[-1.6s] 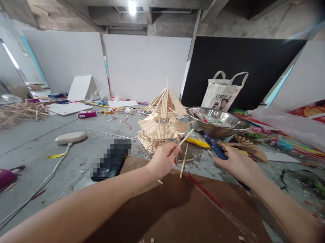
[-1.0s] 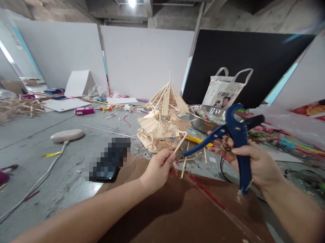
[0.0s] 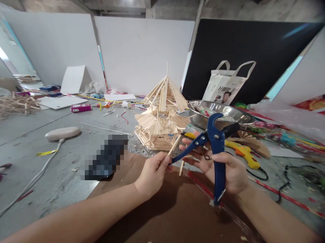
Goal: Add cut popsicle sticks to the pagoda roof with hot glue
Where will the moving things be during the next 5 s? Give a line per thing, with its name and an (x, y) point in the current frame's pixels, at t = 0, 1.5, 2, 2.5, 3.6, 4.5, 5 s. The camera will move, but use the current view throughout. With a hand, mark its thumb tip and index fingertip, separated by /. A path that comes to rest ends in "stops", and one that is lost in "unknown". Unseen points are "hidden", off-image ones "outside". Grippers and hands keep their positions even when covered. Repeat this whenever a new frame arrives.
blue pipe cutter: (216, 140) (186, 163) stops
wooden stick: (174, 146) (181, 153) (182, 153) (182, 153) (185, 153) (184, 151) (187, 154)
left hand: (170, 156)/(171, 164) (175, 162)/(174, 172) (176, 163)/(172, 172) (175, 162)/(170, 173) (178, 161)/(176, 172) (178, 159)/(178, 165) (177, 161)/(171, 171)
right hand: (212, 154)/(200, 143) (189, 170)/(185, 159) (189, 170)/(185, 159) (188, 171)/(186, 163) (189, 172)/(185, 160) (190, 172)/(188, 164) (189, 173)/(184, 161)

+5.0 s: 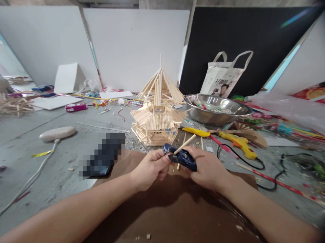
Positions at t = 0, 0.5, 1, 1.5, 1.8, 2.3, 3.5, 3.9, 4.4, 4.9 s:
blue pipe cutter: (184, 159) (184, 159) (184, 158) (185, 159) (182, 156) (184, 158) (183, 158) (186, 154) (191, 156) (192, 151)
wooden stick: (183, 146) (182, 145) (182, 146) (183, 144) (180, 142) (183, 145) (181, 144) (182, 146) (182, 150) (174, 157)
right hand: (186, 166)/(181, 155) (187, 166)/(186, 159) (186, 165)/(182, 154) (187, 166)/(186, 158) (186, 163)/(184, 156) (187, 165)/(184, 156) (186, 165)/(185, 159) (190, 161)/(183, 148) (189, 164)/(190, 147) (180, 162)/(175, 158)

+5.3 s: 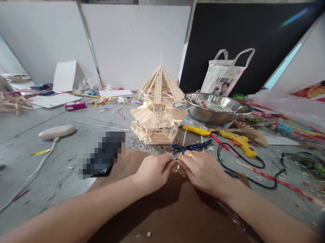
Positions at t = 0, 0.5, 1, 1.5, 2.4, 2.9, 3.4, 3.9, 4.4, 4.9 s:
yellow hot glue gun: (241, 140) (241, 140) (241, 140) (241, 140) (241, 140) (241, 140) (241, 140) (241, 140) (241, 140) (247, 122)
wooden stick: (176, 159) (179, 164) (169, 155) (164, 134) (154, 94) (154, 93) (154, 94) (154, 95) (152, 97) (144, 96)
short wooden stick offcut: hidden hidden (184, 155) (171, 178) stops
left hand: (174, 163)/(168, 171) (178, 166)/(171, 174) (169, 157)/(170, 153) (177, 159)/(173, 161) (153, 99)/(157, 105) (156, 98)/(156, 102) (155, 97)/(157, 100) (155, 97)/(158, 100) (152, 100)/(155, 105) (145, 97)/(149, 106)
right hand: (182, 162)/(182, 165) (183, 166)/(181, 169) (186, 155)/(177, 139) (184, 157)/(178, 135) (185, 156)/(179, 154) (185, 156)/(178, 155) (187, 153)/(180, 153) (198, 140)/(193, 139) (233, 130)/(236, 134) unknown

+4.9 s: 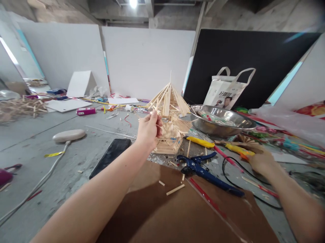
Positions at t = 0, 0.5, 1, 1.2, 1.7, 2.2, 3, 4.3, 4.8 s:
yellow hot glue gun: (252, 142) (254, 118) hidden (167, 98) (163, 99) (164, 99) (166, 98) (168, 89) (167, 90)

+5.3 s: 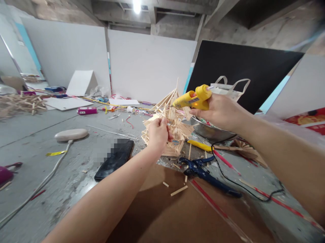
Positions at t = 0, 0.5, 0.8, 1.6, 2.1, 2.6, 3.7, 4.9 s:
yellow hot glue gun: (195, 99) (193, 99) (193, 99) (195, 100) (199, 101) hidden (196, 103) (195, 106)

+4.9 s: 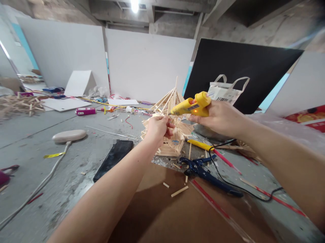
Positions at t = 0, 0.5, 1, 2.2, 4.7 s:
yellow hot glue gun: (194, 105) (195, 102) (195, 98) (196, 99) (230, 144)
left hand: (168, 116)/(171, 120) (168, 116)/(171, 120) (167, 117)/(171, 121) (168, 117)/(171, 120) (198, 184)/(199, 190)
right hand: (190, 116)/(191, 112) (190, 113)/(190, 107) (190, 108)/(191, 103) (190, 109)/(192, 103) (227, 149)/(227, 148)

